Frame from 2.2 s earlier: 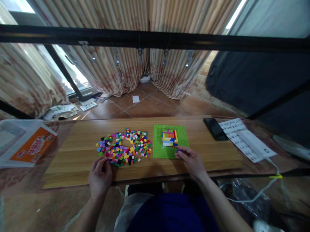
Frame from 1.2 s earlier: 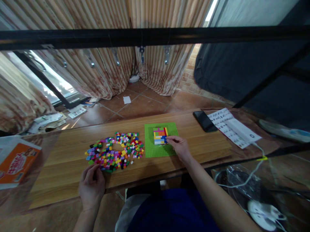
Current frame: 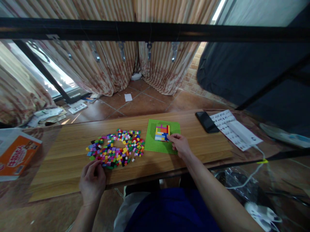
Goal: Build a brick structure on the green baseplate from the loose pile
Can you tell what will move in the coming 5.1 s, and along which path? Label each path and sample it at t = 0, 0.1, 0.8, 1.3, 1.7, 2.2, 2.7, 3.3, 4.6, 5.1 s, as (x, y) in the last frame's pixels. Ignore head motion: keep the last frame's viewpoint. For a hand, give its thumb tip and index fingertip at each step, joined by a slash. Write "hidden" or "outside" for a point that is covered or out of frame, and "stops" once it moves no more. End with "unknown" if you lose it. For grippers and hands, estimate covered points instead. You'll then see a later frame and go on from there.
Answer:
green baseplate with brick structure: (163, 136) (163, 136) (163, 136) (164, 137) (168, 139) stops
small blue brick: (167, 136) (167, 136) (169, 143) stops
small yellow brick: hidden hidden hidden hidden hidden hidden hidden (128, 142) hidden (133, 176)
left hand: (100, 165)/(101, 161) (100, 165)/(101, 161) (100, 165)/(101, 162) (100, 165)/(102, 161) (101, 166)/(102, 161) (101, 166)/(102, 162) (101, 167)/(102, 162) (101, 167)/(103, 162) (130, 174)/(131, 177) (135, 175)/(135, 179)
right hand: (167, 135)/(171, 138) (166, 136)/(171, 138) (174, 131)/(175, 135) (174, 149)/(175, 140) (181, 150)/(179, 140) (172, 143)/(171, 139) (141, 144)/(141, 140) (130, 144)/(127, 144) (131, 178)/(127, 181) (136, 178)/(133, 183)

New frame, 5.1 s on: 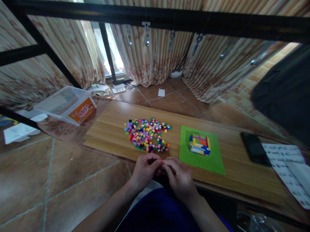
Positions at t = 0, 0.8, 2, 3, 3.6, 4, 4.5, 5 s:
small yellow brick: (162, 162) (161, 161) (162, 162) hidden (153, 137) (157, 138) (177, 150) (216, 157)
left hand: (165, 162)/(163, 165) (166, 163)/(165, 161) (166, 163)/(163, 163) (150, 141)/(154, 136) (153, 142)/(153, 135) (154, 143)/(155, 136) (159, 150)/(160, 144) (170, 156)/(171, 153)
right hand: (165, 165)/(160, 167) (164, 160)/(163, 163) (164, 160)/(163, 166) (158, 133)/(157, 133) (155, 138)/(153, 136) (158, 137)/(156, 140) (178, 149)/(176, 150) (217, 157)/(215, 157)

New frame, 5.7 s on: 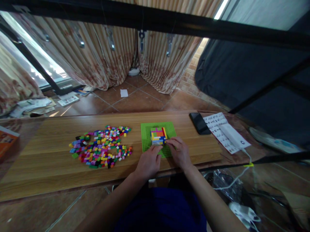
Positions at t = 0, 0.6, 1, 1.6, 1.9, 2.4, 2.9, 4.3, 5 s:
small lilac brick: hidden hidden hidden hidden hidden (109, 156) (116, 155) (161, 140) (161, 140)
left hand: (160, 155)/(164, 149) (158, 157)/(162, 149) (134, 166)/(138, 161) (110, 175)/(114, 172) (108, 174)/(111, 170) (107, 174)/(111, 170) (107, 174)/(110, 171) (107, 171)/(109, 167) (107, 171)/(109, 167)
right hand: (168, 143)/(165, 143) (170, 145)/(164, 143) (171, 150)/(166, 147) (121, 166)/(115, 166) (116, 159)/(112, 160) (111, 157)/(108, 159) (116, 157)/(116, 156) (163, 143)/(160, 142) (164, 144)/(161, 142)

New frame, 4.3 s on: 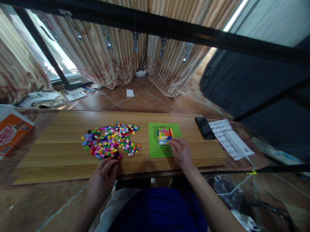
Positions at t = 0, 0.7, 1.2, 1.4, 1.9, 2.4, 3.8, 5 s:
small pale brick: hidden hidden hidden hidden hidden hidden (135, 151) (167, 141)
left hand: (117, 165)/(117, 162) (117, 165)/(117, 162) (116, 165)/(118, 162) (117, 165)/(118, 162) (116, 166)/(119, 163) (99, 165)/(102, 162) (92, 158)/(94, 155) (92, 157)/(93, 154)
right hand: (170, 143)/(168, 142) (172, 144)/(168, 142) (171, 146)/(168, 142) (171, 147)/(168, 141) (159, 155)/(155, 152) (122, 155)/(117, 155) (137, 149)/(135, 148) (168, 143)/(166, 142)

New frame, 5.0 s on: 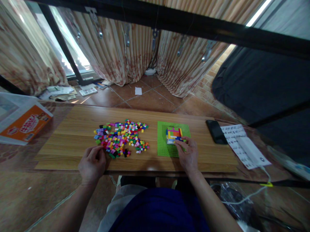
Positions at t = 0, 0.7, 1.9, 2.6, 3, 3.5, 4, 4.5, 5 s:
small lime-yellow brick: hidden hidden hidden hidden hidden hidden (142, 136) (137, 156) (136, 161)
left hand: (102, 150)/(103, 147) (102, 150)/(103, 147) (102, 151)/(104, 148) (102, 151)/(104, 148) (103, 151)/(104, 148) (102, 151)/(104, 148) (103, 149)/(105, 145) (135, 157)/(138, 156) (139, 164)/(140, 166)
right hand: (177, 143)/(174, 143) (177, 144)/(173, 143) (154, 153)/(150, 149) (142, 133)/(138, 131) (141, 133)/(138, 131) (141, 127)/(134, 123) (143, 137)/(142, 132) (136, 159)/(133, 152) (137, 163)/(136, 166)

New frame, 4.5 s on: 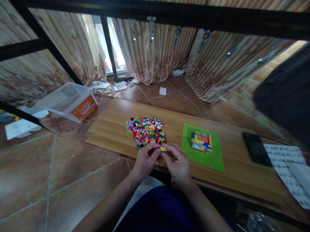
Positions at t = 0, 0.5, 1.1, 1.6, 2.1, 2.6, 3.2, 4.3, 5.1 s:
small pink brick: (162, 148) (160, 151) (159, 153) (161, 157) (159, 159) (155, 148) hidden (164, 150) (168, 154)
left hand: (163, 150)/(164, 150) (164, 158)/(164, 160) (162, 155)/(161, 154) (165, 159)/(164, 160) (161, 158)/(161, 159) (158, 151)/(158, 146) (158, 149)/(157, 144) (167, 151)/(167, 153) (172, 156)/(171, 158)
right hand: (163, 153)/(161, 145) (163, 156)/(161, 159) (167, 148)/(167, 144) (162, 157)/(161, 158) (169, 149)/(168, 151) (168, 143)/(166, 143) (164, 136)/(161, 132) (179, 144)/(178, 145) (170, 154)/(169, 155)

